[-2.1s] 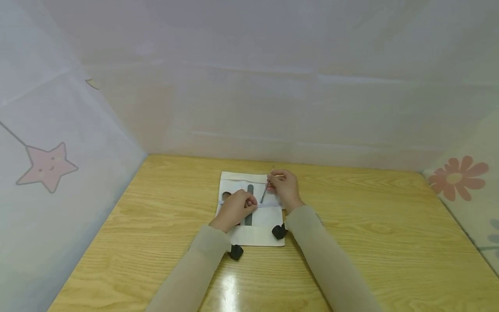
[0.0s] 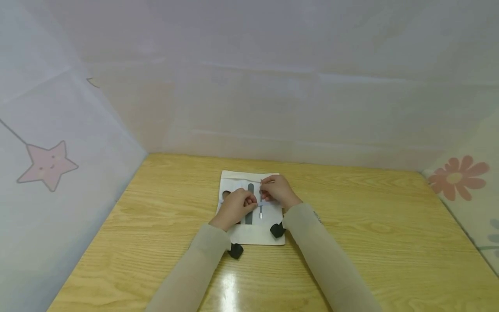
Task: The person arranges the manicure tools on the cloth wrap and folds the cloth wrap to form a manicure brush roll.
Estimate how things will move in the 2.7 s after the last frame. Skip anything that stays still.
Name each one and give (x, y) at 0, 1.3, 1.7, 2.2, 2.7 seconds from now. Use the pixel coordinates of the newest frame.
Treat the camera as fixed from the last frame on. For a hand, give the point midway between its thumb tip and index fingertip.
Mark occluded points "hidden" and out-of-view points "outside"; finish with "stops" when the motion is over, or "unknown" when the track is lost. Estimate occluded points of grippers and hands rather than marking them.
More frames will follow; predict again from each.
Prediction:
thin metal manicure tool: (260, 200) (261, 209) stops
left hand: (250, 205) (251, 205) (251, 206) (252, 205) (238, 185)
right hand: (254, 186) (255, 191) (253, 193) (263, 189) (275, 196)

